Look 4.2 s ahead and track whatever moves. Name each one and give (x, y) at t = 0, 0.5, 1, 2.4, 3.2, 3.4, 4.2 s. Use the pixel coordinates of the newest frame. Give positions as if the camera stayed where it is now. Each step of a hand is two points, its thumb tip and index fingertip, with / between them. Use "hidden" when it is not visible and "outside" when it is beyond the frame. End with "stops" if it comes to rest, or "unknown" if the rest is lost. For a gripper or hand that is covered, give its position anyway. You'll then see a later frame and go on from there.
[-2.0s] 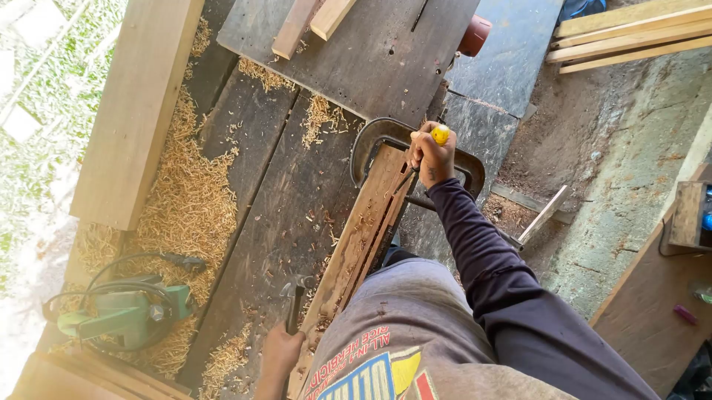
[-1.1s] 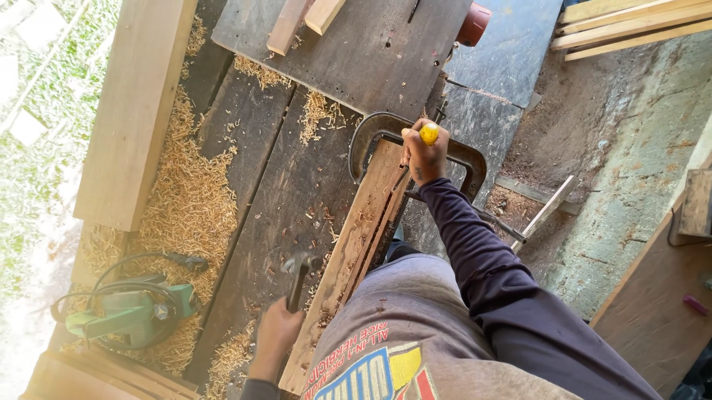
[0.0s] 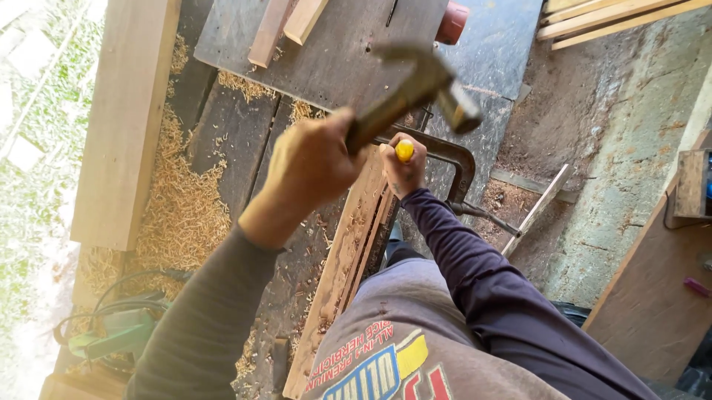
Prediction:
claw hammer: (373, 124) (369, 156) (369, 156) (365, 167) (293, 287) (293, 299) (293, 305)
yellow-handled chisel: (402, 158) (405, 160) (407, 162) (410, 165) (409, 139) (407, 128) (417, 126)
left hand: (359, 151)/(351, 147) (351, 168)/(347, 168) (348, 176)/(348, 173) (346, 178)/(344, 180) (301, 304)/(296, 301) (303, 317)/(299, 314) (303, 320)/(299, 320)
right hand: (385, 149)/(389, 154) (386, 153)/(389, 156) (391, 154)/(393, 151) (390, 159)/(391, 162) (396, 124)/(401, 136) (396, 103)/(404, 111) (402, 106)/(408, 117)

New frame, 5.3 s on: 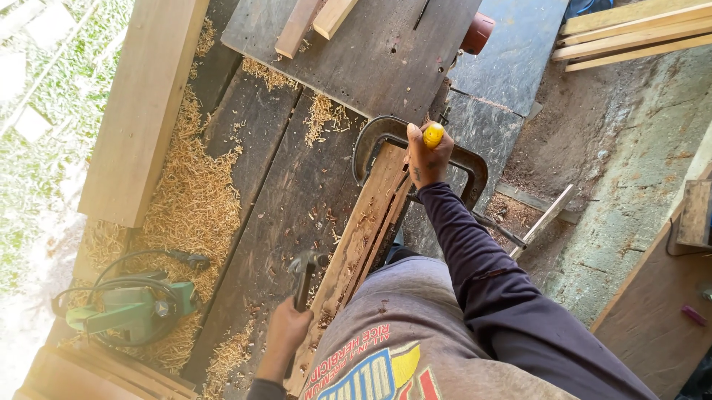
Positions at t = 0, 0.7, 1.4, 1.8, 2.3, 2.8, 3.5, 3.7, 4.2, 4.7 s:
claw hammer: (301, 294) (398, 124) (381, 78) (388, 148) (385, 147) (377, 79) (387, 151) (387, 142) (387, 144) (385, 151)
yellow-handled chisel: (425, 147) (421, 152) (418, 155) (421, 161) (418, 159) (415, 162) (420, 161) stops
left hand: (308, 312)/(300, 312) (380, 146)/(376, 139) (377, 105)/(365, 96) (365, 157)/(362, 157) (367, 157)/(364, 151) (375, 116)/(359, 110) (370, 159)/(368, 150) (362, 159)/(363, 158) stops
right hand: (412, 128)/(417, 139) (405, 136)/(410, 147) (405, 138)/(410, 149) (404, 153)/(404, 154) (398, 152)/(402, 157) (396, 153)/(399, 162) (400, 152)/(406, 157) stops

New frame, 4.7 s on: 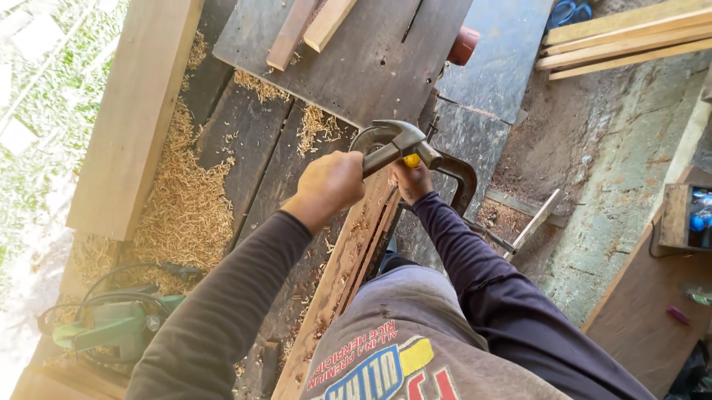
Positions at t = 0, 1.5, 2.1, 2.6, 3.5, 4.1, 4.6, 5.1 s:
claw hammer: (375, 161) (285, 312) (289, 319) (291, 322) (340, 172) (376, 150) (378, 155) (375, 147)
yellow-handled chisel: (409, 167) (427, 157) (419, 159) (421, 159) (409, 160) stops
left hand: (354, 172)/(353, 171) (291, 330)/(287, 332) (295, 337)/(291, 337) (296, 341)/(292, 339) (332, 188)/(324, 188) (356, 162)/(353, 162) (357, 168)/(356, 166) (357, 162)/(353, 158)
right hand: (390, 161)/(395, 166) (416, 143)/(423, 153) (406, 146)/(414, 157) (408, 143)/(416, 154) (391, 147)/(395, 158) (386, 160)/(384, 157) (394, 160)/(397, 160) (393, 153)/(397, 164)

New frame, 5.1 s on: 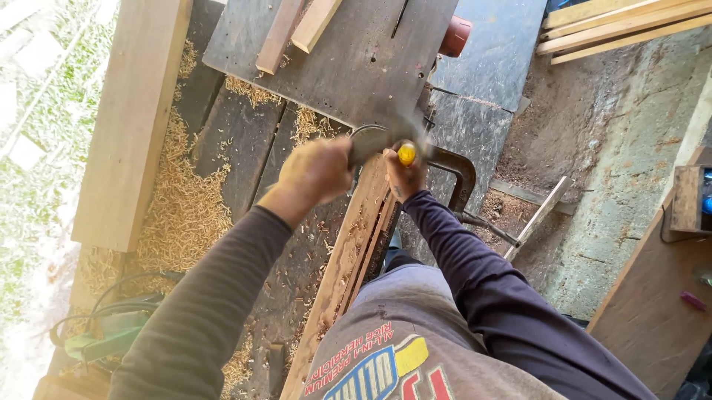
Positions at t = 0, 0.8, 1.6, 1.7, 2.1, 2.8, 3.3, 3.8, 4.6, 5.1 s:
claw hammer: (365, 148) (367, 132) (365, 155) (363, 151) (363, 160) (287, 346) (293, 386) (298, 393) (313, 369) (304, 376)
yellow-handled chisel: (405, 161) (406, 162) (406, 165) (404, 164) (406, 159) (401, 149) (409, 140) (419, 137) (417, 136) (428, 141)
left hand: (348, 164)/(343, 160) (357, 148)/(352, 144) (341, 174)/(342, 173) (341, 165)/(342, 162) (344, 176)/(344, 176) (296, 362)/(291, 350) outside/(292, 381) outside/(302, 392) (333, 378)/(327, 377) (322, 386)/(310, 369)
right hand: (386, 152)/(391, 162) (388, 152)/(394, 160) (390, 157)/(392, 158) (389, 157)/(392, 160) (389, 154)/(392, 161) (385, 136)/(386, 136) (392, 124)/(401, 131) (402, 114)/(414, 123) (404, 115)/(414, 130) (415, 118)/(424, 131)

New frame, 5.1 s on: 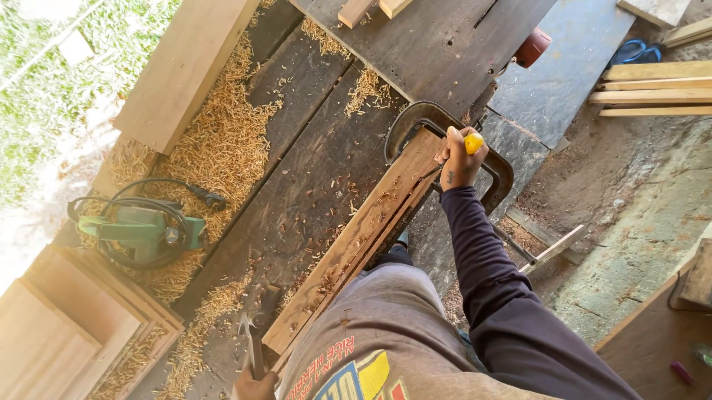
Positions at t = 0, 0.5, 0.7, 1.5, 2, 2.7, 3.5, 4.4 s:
claw hammer: (256, 357) (263, 346) (261, 356) (265, 348) (281, 350) (285, 368) (287, 385) outside
yellow-handled chisel: (458, 153) (471, 114) (473, 120) (473, 145) (431, 206) (412, 229) (391, 293) (394, 197)
left hand: (271, 372)/(264, 353) (278, 362)/(268, 354) (278, 369)/(268, 352) (281, 363)/(274, 359) (293, 366)/(283, 356) (296, 385)/(287, 380) outside outside
right hand: (454, 129)/(457, 145) (467, 97)/(468, 105) (469, 102)/(474, 109) (469, 120)/(473, 131) (421, 212)/(434, 171) (406, 237)/(414, 187) (381, 298)/(371, 248) (385, 175)/(394, 184)

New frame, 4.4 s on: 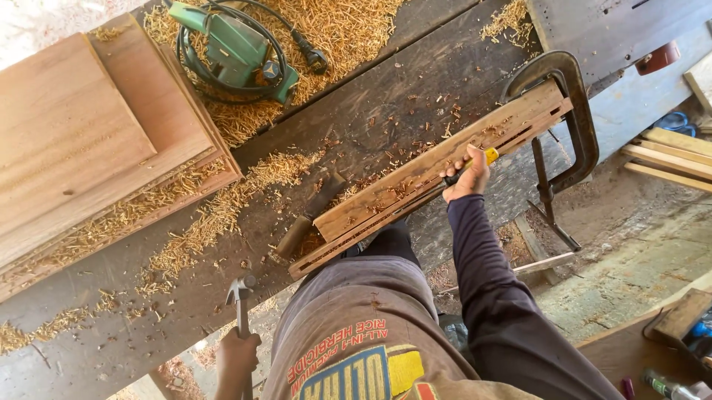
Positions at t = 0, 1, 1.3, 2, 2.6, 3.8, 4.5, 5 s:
claw hammer: (243, 321) (247, 311) (246, 306) (253, 299) (245, 302) (172, 339) (168, 346) (168, 349)
yellow-handled chisel: (465, 169) (462, 187) (450, 194) (432, 192) (425, 188) (392, 284) (377, 260) (385, 248)
left hand: (257, 338)/(251, 341) (258, 328)/(249, 328) (257, 323)/(248, 325) (265, 314)/(259, 313) (263, 313)/(258, 320) (178, 359)/(173, 360) (170, 369)/(162, 370) (169, 371)/(162, 373)
right hand: (472, 146)/(470, 158) (466, 166)/(465, 177) (454, 176)/(453, 182) (431, 178)/(431, 185) (418, 170)/(423, 178) (395, 266)/(396, 271) (377, 243)/(379, 251) (380, 232)/(386, 240)

